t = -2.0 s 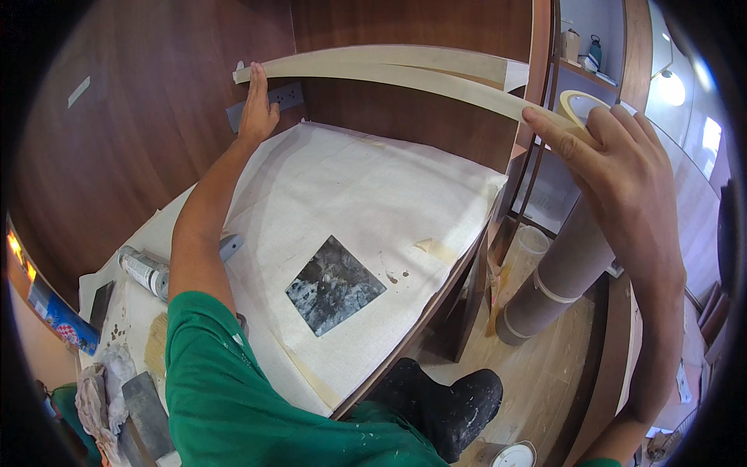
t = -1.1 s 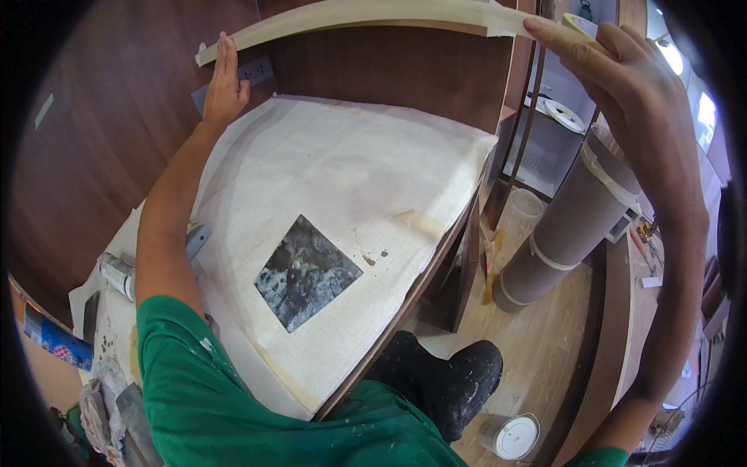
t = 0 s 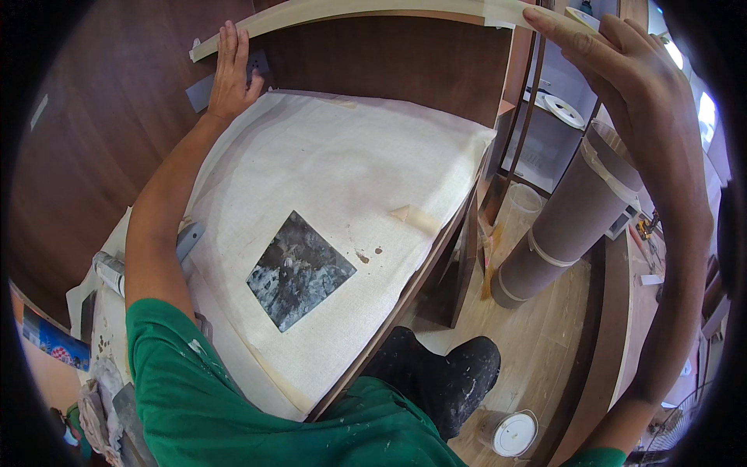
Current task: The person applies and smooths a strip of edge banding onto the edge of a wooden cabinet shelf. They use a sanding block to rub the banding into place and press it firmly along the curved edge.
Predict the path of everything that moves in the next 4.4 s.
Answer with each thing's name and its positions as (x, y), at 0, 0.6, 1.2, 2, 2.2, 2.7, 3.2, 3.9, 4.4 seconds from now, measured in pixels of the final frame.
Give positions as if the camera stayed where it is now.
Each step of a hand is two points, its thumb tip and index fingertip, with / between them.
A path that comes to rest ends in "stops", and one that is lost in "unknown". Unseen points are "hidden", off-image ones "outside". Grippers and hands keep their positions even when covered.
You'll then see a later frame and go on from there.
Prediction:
roll of cream masking tape: (582, 22) (588, 32) (581, 31) (583, 28) (580, 29) (580, 29) (575, 28) (574, 33) (576, 39)
long strip of cream tape: (356, 8) (358, 6) (359, 6) (360, 5) (358, 7) (366, 5) (332, 5) (320, 5) (329, 5)
left hand: (254, 68)/(244, 28) (261, 65)/(248, 23) (255, 64)/(243, 25) (258, 64)/(245, 24) (265, 59)/(252, 19) (340, 53)/(351, 3) (419, 56)/(472, 1) (291, 70)/(293, 40) (311, 309)/(291, 226)
right hand: (564, 62)/(535, 22) (589, 78)/(534, 24) (587, 67)/(544, 22) (591, 68)/(548, 24) (586, 65)/(543, 22) (577, 63)/(536, 18) (573, 67)/(526, 21) (574, 76)/(531, 25) (556, 76)/(530, 24)

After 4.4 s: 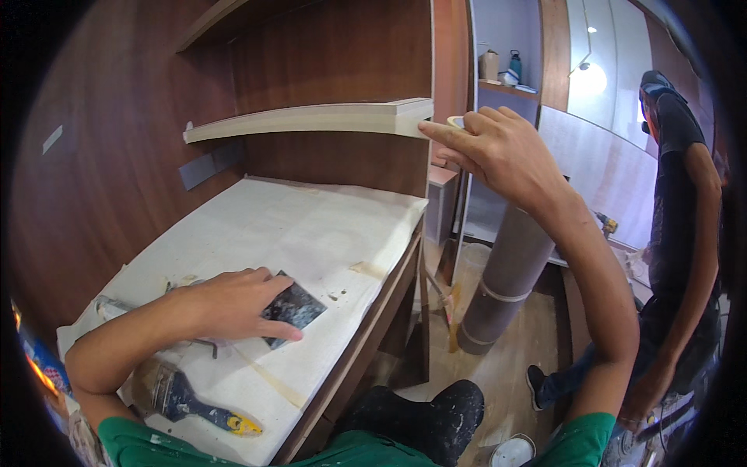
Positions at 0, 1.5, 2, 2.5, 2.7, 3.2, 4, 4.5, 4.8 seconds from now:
roll of cream masking tape: (458, 123) (452, 170) (453, 164) (448, 161) (445, 160) (446, 163) (445, 165) (441, 166) (431, 166)
stained square metal scraper: (289, 308) (356, 138) (370, 136) (374, 135) (373, 136) (376, 135) (381, 134) stops
long strip of cream tape: (303, 123) (274, 123) stops
left hand: (299, 340)/(277, 286) (360, 116)/(352, 120) (376, 111)/(360, 118) stops
right hand: (447, 153)/(426, 123) (412, 124)/(429, 120) (414, 122)/(425, 119) (412, 120)/(421, 119) (410, 121)/(418, 118) (412, 119)/(419, 119) (410, 120)/(420, 118) stops

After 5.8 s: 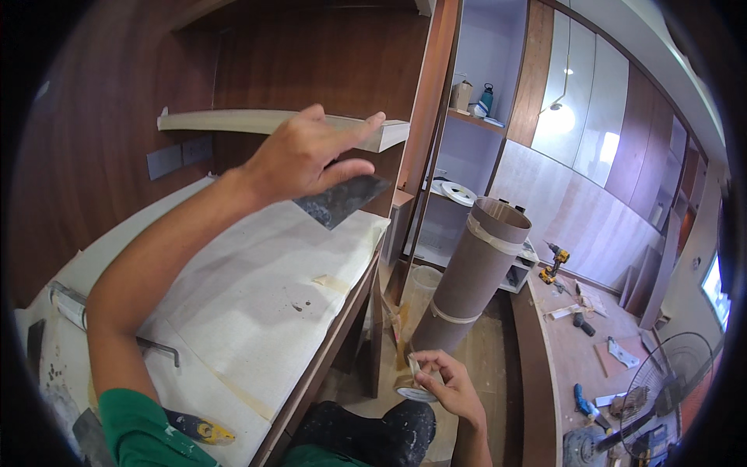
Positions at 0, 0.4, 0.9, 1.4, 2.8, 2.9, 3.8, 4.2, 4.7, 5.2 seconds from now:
roll of cream masking tape: (416, 388) (409, 406) (425, 318) (563, 371) (676, 284) (674, 280) (659, 283) (643, 293) (590, 230) (400, 123)
stained square metal scraper: (341, 198) (324, 203) (286, 232) (231, 291) (223, 288) stops
long strip of cream tape: hidden hidden hidden hidden hidden hidden (654, 237) (617, 256) (356, 95) (238, 116)
left hand: (362, 173)/(380, 123) (347, 193)/(376, 141) (300, 243)/(291, 218) (240, 288)/(230, 273) (681, 239)/(677, 246) (679, 237)/(674, 242) (657, 192)/(656, 187) (598, 211)/(587, 214) (197, 57)/(191, 68) (172, 107)/(168, 110)
right hand: (414, 377)/(411, 356) (416, 387)/(418, 368) (432, 323)/(438, 299) (546, 373)/(556, 340) (666, 346)/(645, 278) (663, 344)/(647, 272) (641, 309)/(640, 222) (635, 319)/(617, 257) (588, 251)/(547, 195) (399, 129)/(371, 111)

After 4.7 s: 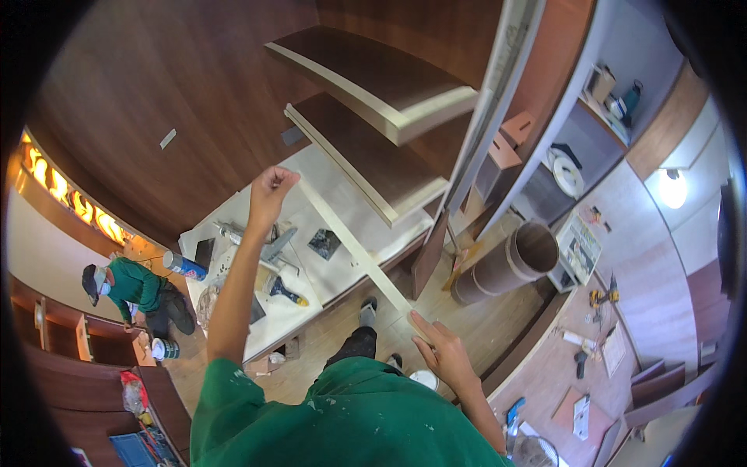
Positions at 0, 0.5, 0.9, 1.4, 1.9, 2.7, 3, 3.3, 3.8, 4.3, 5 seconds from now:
roll of cream masking tape: (425, 336) (408, 221) hidden hidden hidden hidden hidden hidden hidden hidden hidden
long strip of cream tape: (354, 246) (339, 158) (336, 153) (333, 147) (331, 148) (333, 149) (333, 152) (332, 152) (334, 152) (334, 153) (337, 158)
left hand: (297, 176)/(296, 179) (300, 103)/(296, 106) (298, 105)/(296, 105) (297, 109)/(295, 112) (297, 111)/(294, 112) (298, 110)/(295, 112) (298, 109)/(294, 110) (298, 109)/(294, 109) (298, 109)/(295, 108) (305, 116)/(302, 111) (328, 153)/(326, 131)
right hand: (416, 340)/(416, 311) (406, 224)/(401, 201) (379, 189)/(375, 174) (373, 186)/(369, 179) (373, 186)/(369, 177) (378, 190)/(373, 183) (380, 195)/(376, 189) (380, 197)/(380, 195) (384, 203)/(382, 200) stops

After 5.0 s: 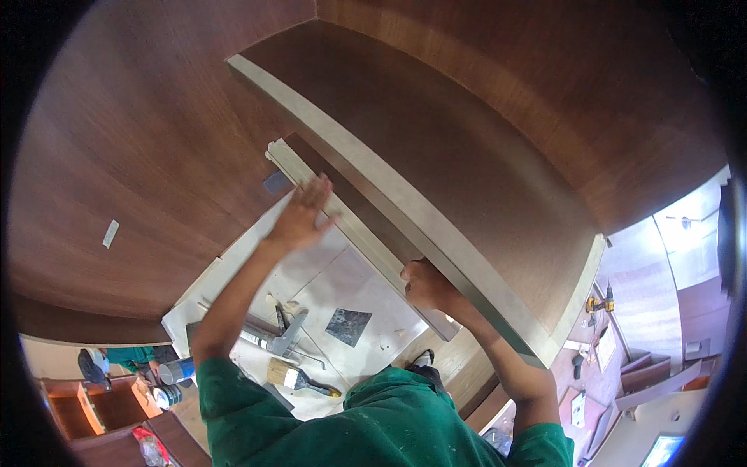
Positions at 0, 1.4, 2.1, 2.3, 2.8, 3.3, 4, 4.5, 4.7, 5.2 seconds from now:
stained square metal scraper: (348, 326) (348, 326) (348, 326) (348, 326) (341, 321) (379, 320) (442, 313) (438, 315) (436, 319) (430, 327)
long strip of cream tape: (349, 226) (364, 253) (366, 245) (370, 248) (373, 253) hidden hidden hidden hidden (364, 244)
left hand: (335, 219)/(326, 183) (416, 350)/(411, 305) (422, 338)/(419, 297) (360, 311)/(336, 285) (345, 334)/(318, 304) (366, 323)/(364, 298) (430, 307)/(430, 283) (425, 300)/(418, 277) (423, 301)/(418, 278) (435, 304)/(431, 286)
right hand: (413, 285)/(414, 284) (459, 345)/(460, 339) (462, 339)/(460, 324) (461, 338)/(460, 324) (452, 331)/(457, 331) (448, 331)/(455, 333) (449, 335)/(448, 328) (443, 327)/(450, 333) (445, 328)/(454, 333) (447, 324)/(455, 324)

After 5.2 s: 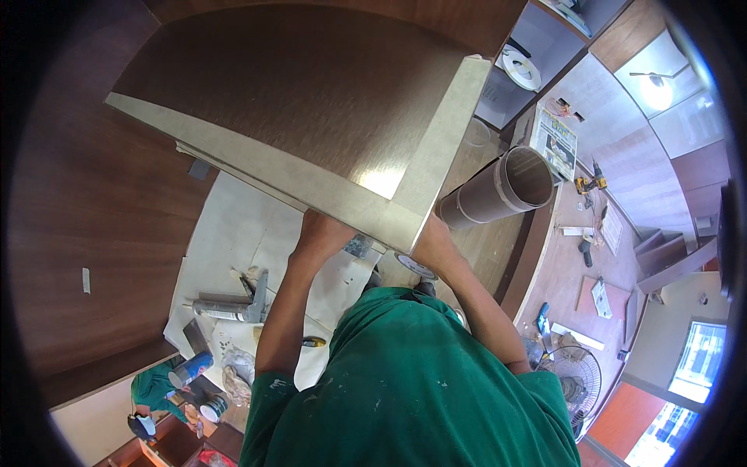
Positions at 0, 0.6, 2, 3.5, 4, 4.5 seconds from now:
roll of cream masking tape: (416, 264) (417, 261) (428, 283) (368, 305) (316, 337) (323, 326)
stained square metal scraper: (358, 245) (357, 244) hidden (306, 181) stops
left hand: (364, 219)/(355, 203) (361, 222)/(356, 202) (293, 181)/(286, 168) (382, 320)/(351, 268) (330, 312)/(332, 296) (339, 311)/(340, 293)
right hand: (384, 236)/(396, 235) (391, 232)/(398, 227) (439, 294)/(445, 272) (407, 261)/(408, 257) (431, 162)/(436, 159) (429, 165)/(434, 165)

